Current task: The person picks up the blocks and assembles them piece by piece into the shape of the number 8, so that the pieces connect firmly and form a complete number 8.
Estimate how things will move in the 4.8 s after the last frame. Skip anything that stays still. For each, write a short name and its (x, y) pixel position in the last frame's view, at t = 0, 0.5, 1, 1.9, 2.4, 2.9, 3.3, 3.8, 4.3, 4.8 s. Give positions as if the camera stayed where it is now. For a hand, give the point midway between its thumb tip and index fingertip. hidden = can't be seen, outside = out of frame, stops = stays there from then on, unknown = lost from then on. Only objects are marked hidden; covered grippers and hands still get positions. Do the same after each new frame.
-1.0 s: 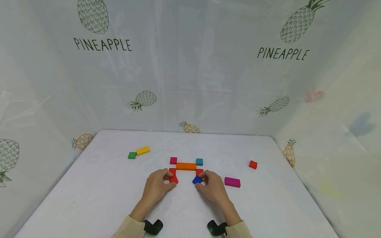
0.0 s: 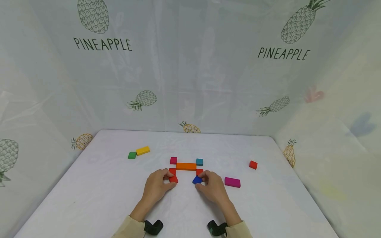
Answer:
right hand: (198, 185) (198, 185) (198, 185) (198, 185) (199, 185) (221, 182) (234, 184) stops

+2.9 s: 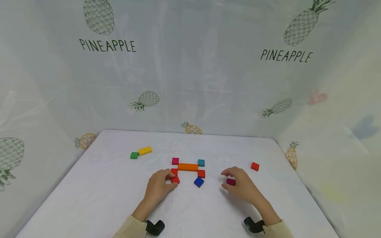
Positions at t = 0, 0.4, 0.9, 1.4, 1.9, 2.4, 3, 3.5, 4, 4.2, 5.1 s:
magenta rectangular block: (232, 182) (232, 182) (232, 182) (235, 183) (234, 183) (234, 183) (227, 180) (213, 177) (199, 178) (195, 179) (187, 183)
right hand: (223, 183) (235, 185) (238, 187) (237, 187) (238, 187) (238, 187) (230, 184) (215, 181) (201, 182) (197, 183) (188, 186)

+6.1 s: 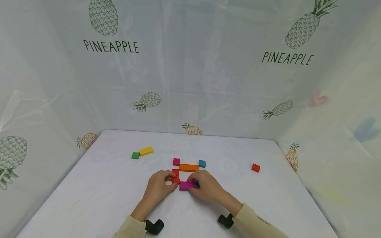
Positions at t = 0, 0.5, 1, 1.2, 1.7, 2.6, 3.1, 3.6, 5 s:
right hand: (189, 190) (189, 191) (189, 190) (189, 190) (190, 191) (190, 189) (215, 171) (243, 164) (259, 170)

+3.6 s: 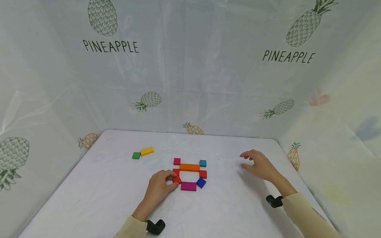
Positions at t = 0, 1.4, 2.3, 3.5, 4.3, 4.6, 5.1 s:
red cube block: hidden (257, 166) (247, 161) (223, 154) (208, 153) (204, 153) (200, 155)
right hand: (244, 163) (260, 170) (250, 164) (224, 156) (209, 156) (204, 156) (201, 157)

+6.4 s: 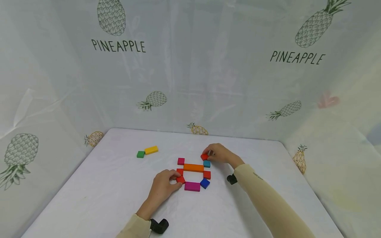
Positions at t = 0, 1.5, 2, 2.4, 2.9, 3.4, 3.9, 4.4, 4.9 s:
left hand: (182, 184) (181, 183) (181, 183) (181, 183) (181, 183) (180, 183) (162, 170) (149, 158) (141, 156)

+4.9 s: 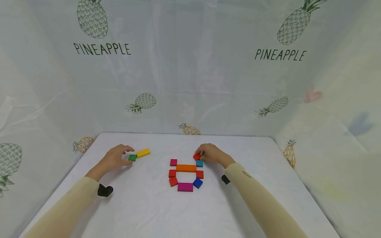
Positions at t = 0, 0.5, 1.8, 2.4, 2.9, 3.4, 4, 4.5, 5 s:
green cube block: (132, 157) (132, 157) (132, 157) (131, 156) (143, 152) (158, 149) (170, 150) (174, 152) (176, 154)
left hand: (131, 159) (132, 161) (132, 160) (130, 158) (142, 155) (158, 152) (170, 153) (174, 154) (176, 156)

